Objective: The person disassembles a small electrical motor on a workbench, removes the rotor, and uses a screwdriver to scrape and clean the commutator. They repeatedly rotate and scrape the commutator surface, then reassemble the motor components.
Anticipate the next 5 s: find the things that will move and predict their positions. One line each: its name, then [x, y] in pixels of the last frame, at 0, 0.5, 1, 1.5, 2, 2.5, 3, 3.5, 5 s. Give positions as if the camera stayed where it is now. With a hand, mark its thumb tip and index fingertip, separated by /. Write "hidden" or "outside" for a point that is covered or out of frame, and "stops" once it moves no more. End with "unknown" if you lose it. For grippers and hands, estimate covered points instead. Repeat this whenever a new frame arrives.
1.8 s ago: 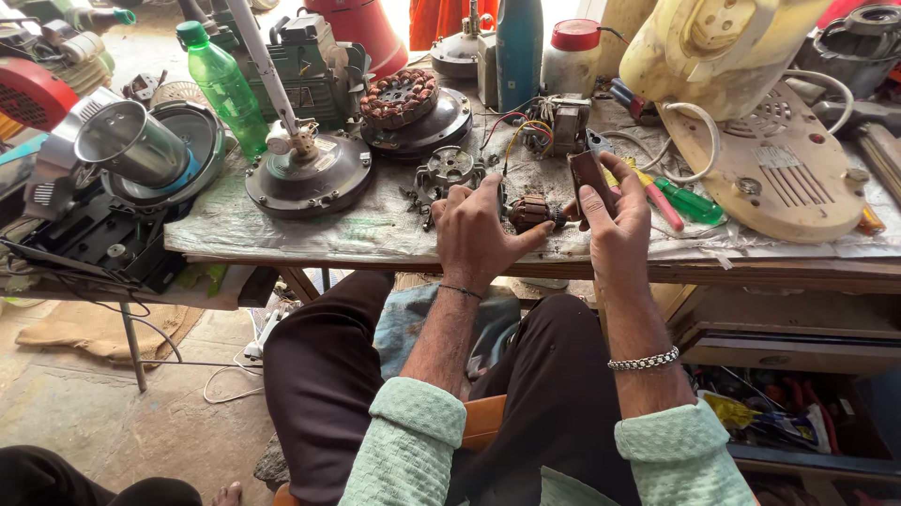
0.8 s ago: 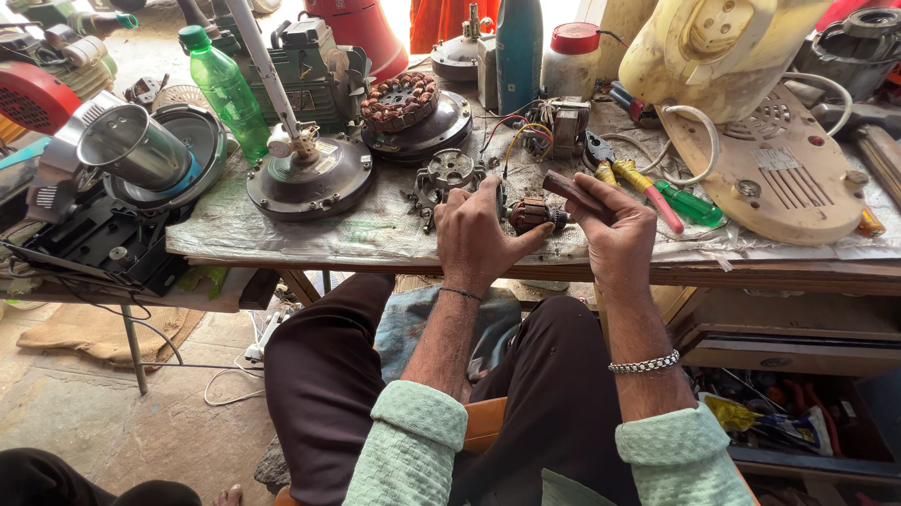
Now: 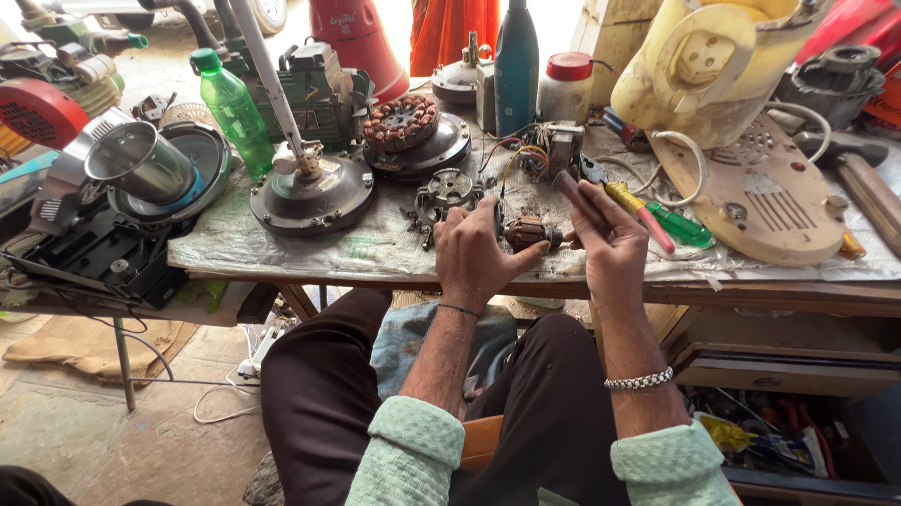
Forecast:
brown abrasive block: [579, 201] [578, 198] [601, 205] [613, 207] [622, 205] [627, 209] [624, 205] [622, 217] [558, 216]
right hand: [575, 213]/[584, 185] [583, 213]/[586, 187] [609, 201]/[602, 189] [614, 202]/[607, 204] [633, 197]/[619, 187] [622, 202]/[616, 187] [612, 206]/[614, 183] [608, 219]/[626, 208] [541, 209]/[535, 203]

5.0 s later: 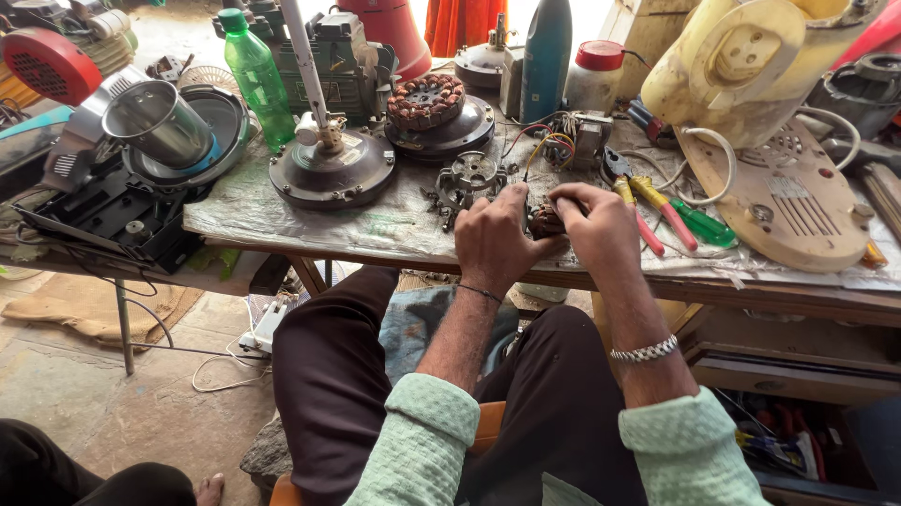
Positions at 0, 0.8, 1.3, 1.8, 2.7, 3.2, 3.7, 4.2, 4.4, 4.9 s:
brown abrasive block: [576, 208] [568, 196] [559, 195] [584, 201] [566, 207] [567, 209] [557, 186] [559, 192] stops
left hand: [580, 241]/[518, 188] [572, 230]/[527, 191] [563, 229]/[520, 188] [565, 241]/[517, 184] [570, 235]/[515, 187] [567, 225]/[525, 193] [544, 231]/[516, 181] stops
right hand: [559, 200]/[554, 194] [553, 191]/[560, 177] [550, 194]/[558, 174] [571, 200]/[576, 186] [555, 201]/[565, 190] [556, 196]/[561, 201] [550, 191]/[558, 193] [551, 194]/[555, 195] stops

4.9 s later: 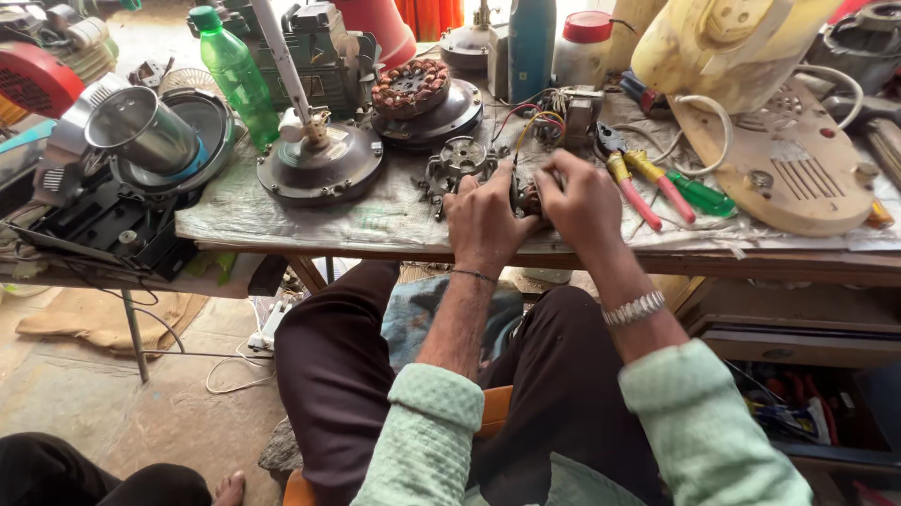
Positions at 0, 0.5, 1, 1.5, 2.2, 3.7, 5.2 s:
brown abrasive block: [553, 179] [561, 200] [563, 176] [560, 169] [578, 170] [542, 191] [548, 181]
left hand: [536, 218]/[504, 163] [540, 220]/[505, 160] [540, 219]/[507, 159] [535, 223]/[503, 161] [554, 229]/[513, 179] [540, 204]/[508, 159] [536, 216]/[509, 162]
right hand: [540, 175]/[543, 171] [547, 177]/[549, 176] [544, 171]/[548, 170] [546, 166]/[551, 168] [580, 152]/[576, 156] [533, 177]/[536, 175] [537, 167]/[543, 170]

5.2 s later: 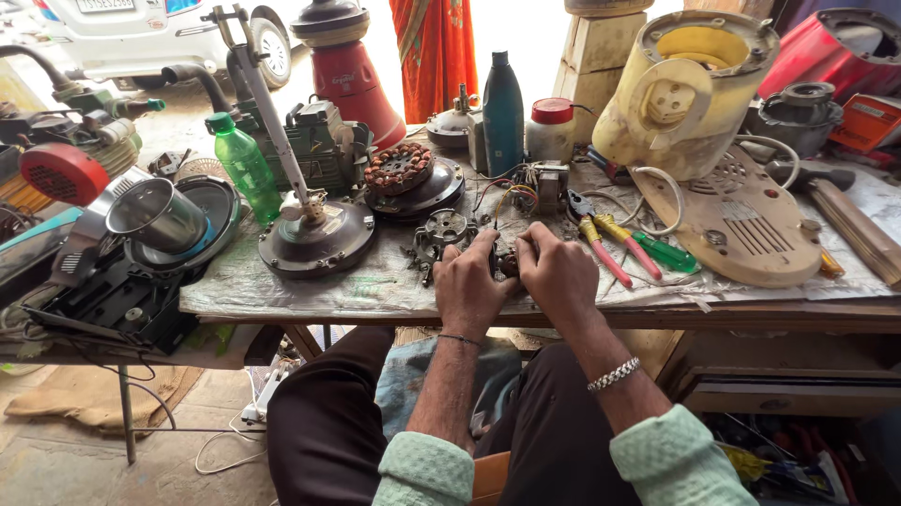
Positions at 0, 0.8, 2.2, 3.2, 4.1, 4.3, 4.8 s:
brown abrasive block: [528, 247] [527, 245] [532, 247] [531, 232] [548, 241] stops
right hand: [517, 236]/[523, 237] [516, 235]/[523, 237] [521, 239]/[529, 239] [520, 226]/[529, 227] [548, 221]/[551, 225] stops

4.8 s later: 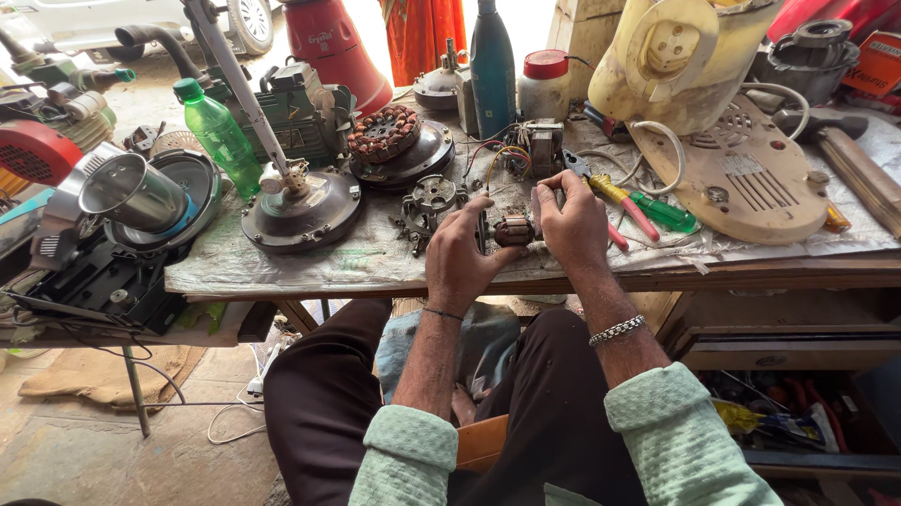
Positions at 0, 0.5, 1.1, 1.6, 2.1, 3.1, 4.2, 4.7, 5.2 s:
brown abrasive block: [541, 208] [532, 204] [538, 205] [535, 196] [523, 186] [518, 198] [528, 211] stops
right hand: [541, 185]/[545, 188] [527, 186]/[531, 189] [540, 184]/[540, 188] [528, 181]/[532, 184] [515, 185]/[521, 183] [512, 191]/[519, 190] [520, 199]/[526, 202] [526, 205]/[532, 206] [526, 205]/[533, 208]

